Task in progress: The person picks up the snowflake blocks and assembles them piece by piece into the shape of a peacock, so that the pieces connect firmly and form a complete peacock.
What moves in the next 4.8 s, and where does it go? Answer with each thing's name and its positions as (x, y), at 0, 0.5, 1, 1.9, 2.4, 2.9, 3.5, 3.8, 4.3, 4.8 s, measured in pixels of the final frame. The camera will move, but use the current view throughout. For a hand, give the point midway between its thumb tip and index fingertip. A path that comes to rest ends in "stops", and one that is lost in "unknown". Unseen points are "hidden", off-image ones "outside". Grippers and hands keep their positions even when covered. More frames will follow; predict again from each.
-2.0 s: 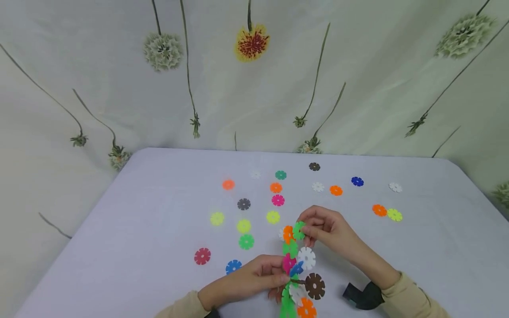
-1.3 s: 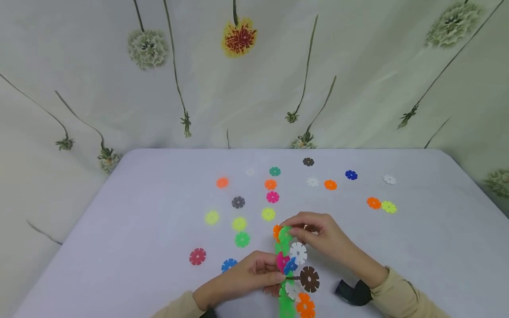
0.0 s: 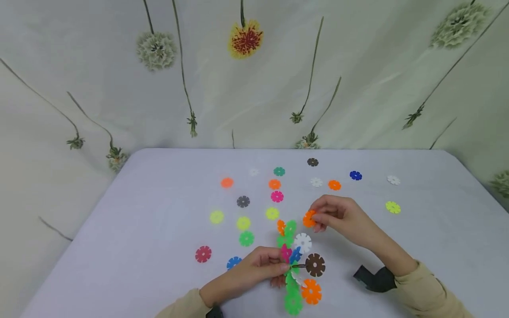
orange snowflake block: (310, 218) (304, 228) (302, 225) (295, 223) (293, 224) (292, 227) (290, 223) (289, 226) stops
orange snowflake block: (334, 185) (334, 185) (334, 185) (334, 185) (334, 185) (334, 185) (334, 185) (334, 185) (334, 187) (316, 213)
right hand: (303, 215) (293, 220) (289, 225) (285, 224) (283, 225) (281, 226) (282, 222) (302, 200) (323, 188) (306, 211)

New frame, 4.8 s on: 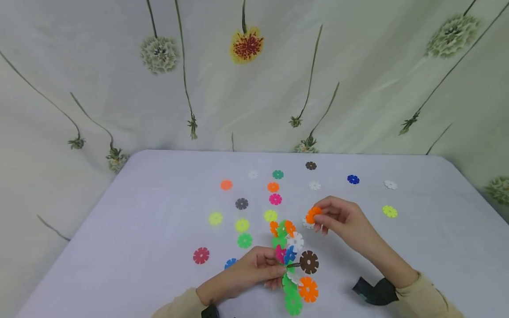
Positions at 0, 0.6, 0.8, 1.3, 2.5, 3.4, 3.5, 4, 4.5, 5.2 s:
multicolored snowflake block peacock assembly: (290, 265) (291, 266) (291, 264) (289, 263) (290, 259) (285, 248) (285, 248) (288, 251) (288, 252) (284, 244)
green snowflake block: (282, 229) (284, 231) (285, 229) (286, 229) (285, 225) (272, 218) (271, 218) (276, 221) (276, 222) (269, 217)
orange snowflake block: (289, 228) (291, 230) (292, 228) (293, 229) (292, 226) (280, 217) (280, 216) (284, 219) (284, 221) (277, 214)
orange snowflake block: (314, 215) (302, 226) (304, 226) (304, 228) (302, 230) (288, 214) (288, 213) (292, 216) (292, 217) (286, 211)
dark blue snowflake block: (353, 179) (353, 179) (353, 179) (353, 179) (353, 179) (337, 194) (321, 199) (301, 220) (301, 222) (293, 217)
left hand: (275, 272) (274, 272) (276, 269) (275, 268) (277, 262) (272, 256) (274, 257) (275, 261) (272, 259) (271, 252)
right hand: (304, 213) (292, 220) (296, 220) (296, 224) (292, 226) (325, 192) (313, 200) (293, 221) (292, 224) (293, 213)

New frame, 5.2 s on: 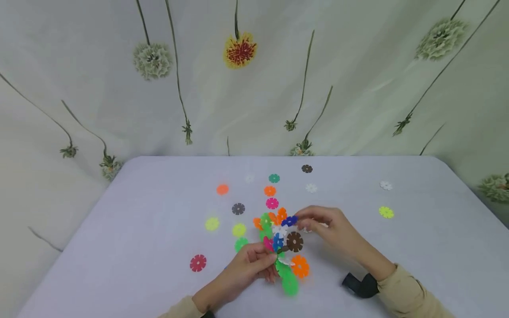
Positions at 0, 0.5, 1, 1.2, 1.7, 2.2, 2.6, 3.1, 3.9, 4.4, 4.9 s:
multicolored snowflake block peacock assembly: (281, 248) (277, 241) (276, 240) (277, 240) (276, 241) (273, 238) (272, 239) (273, 237) (267, 237) stops
green snowflake block: (266, 221) (260, 214) (264, 213) (266, 214) (268, 214) (263, 212) (265, 211) (261, 212) (264, 208) (262, 209) (257, 210)
dark blue snowflake block: (289, 221) (284, 213) (287, 216) (287, 218) (286, 219) (280, 214) (280, 213) (282, 212) (278, 224) (277, 227) (273, 226)
white snowflake block: (308, 229) (306, 227) (304, 217) (297, 222) (294, 226) (289, 220) (289, 221) (293, 221) (280, 238) (281, 240) (279, 242)
left hand: (269, 257) (264, 246) (263, 244) (264, 244) (261, 245) (258, 241) (259, 241) (259, 239) (258, 236) (259, 241) (255, 239)
right hand: (289, 217) (297, 224) (293, 215) (290, 218) (287, 221) (275, 227) (274, 228) (283, 219) (272, 235) (274, 239) (271, 245)

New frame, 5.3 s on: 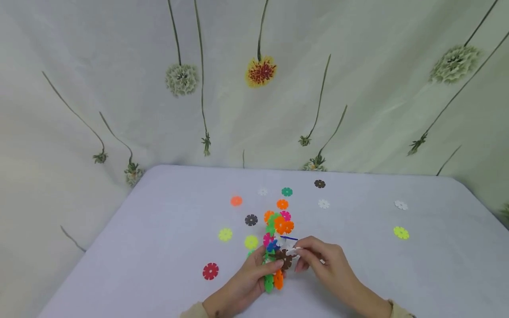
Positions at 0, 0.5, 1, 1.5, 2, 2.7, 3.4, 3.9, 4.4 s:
multicolored snowflake block peacock assembly: (278, 249) (275, 247) (276, 248) (275, 248) (275, 248) (275, 249) (281, 258) stops
green snowflake block: (273, 220) (269, 219) (270, 220) (270, 220) (269, 219) (268, 220) (272, 229) stops
left hand: (266, 249) (270, 248) (271, 249) (271, 249) (271, 247) (273, 249) (281, 256) (280, 257) (276, 259)

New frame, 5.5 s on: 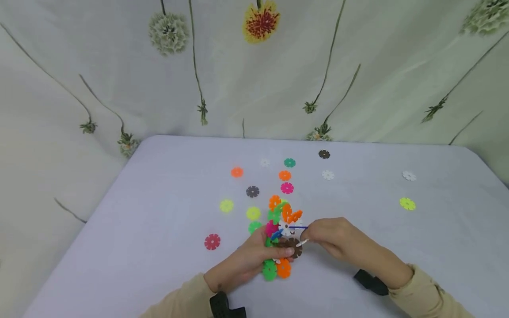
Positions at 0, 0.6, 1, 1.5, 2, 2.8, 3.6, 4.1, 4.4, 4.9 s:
multicolored snowflake block peacock assembly: (281, 240) (283, 236) (276, 227) (270, 224) (271, 228) (269, 226) (272, 230) stops
green snowflake block: (278, 211) (281, 205) (262, 206) (258, 206) (258, 208) (255, 206) (260, 206) stops
orange snowflake block: (287, 213) (290, 206) (269, 202) (261, 200) (263, 204) (260, 201) (265, 203) stops
orange snowflake block: (297, 216) (300, 210) (276, 197) (267, 194) (270, 199) (267, 196) (274, 199) stops
dark blue snowflake block: (298, 227) (301, 220) (282, 203) (268, 203) (270, 207) (268, 203) (276, 205) stops
white snowflake block: (302, 243) (304, 233) (300, 225) (296, 223) (289, 214) (300, 236) stops
neon yellow snowflake block: (284, 209) (284, 209) (284, 209) (284, 209) (284, 209) (283, 209) (287, 217) (285, 220) (284, 223) (282, 227)
left hand: (283, 237) (286, 231) (277, 226) (273, 222) (272, 228) (271, 222) (274, 228) stops
right hand: (295, 243) (294, 234) (286, 207) (286, 224) (282, 216) (271, 207) (281, 217) (279, 223) (278, 226) (279, 230)

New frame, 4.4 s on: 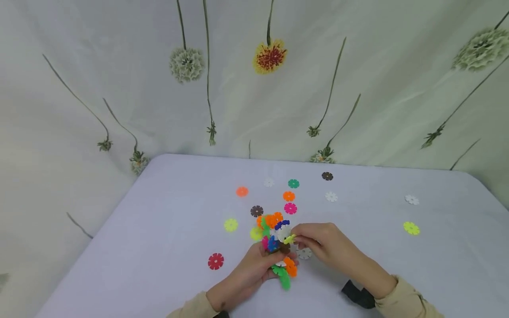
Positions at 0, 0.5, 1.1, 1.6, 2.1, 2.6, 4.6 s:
neon yellow snowflake block: (289, 239) (287, 243) (290, 241) (290, 237) (301, 241) (301, 239) (300, 230)
orange snowflake block: (289, 196) (289, 196) (288, 199) (300, 208) (318, 238) (307, 248) (307, 240)
left hand: (279, 245) (278, 246) (279, 247) (278, 246) (271, 237) (268, 234) (275, 237)
right hand: (283, 242) (284, 246) (280, 195) (290, 211) (305, 240) (299, 252) unknown

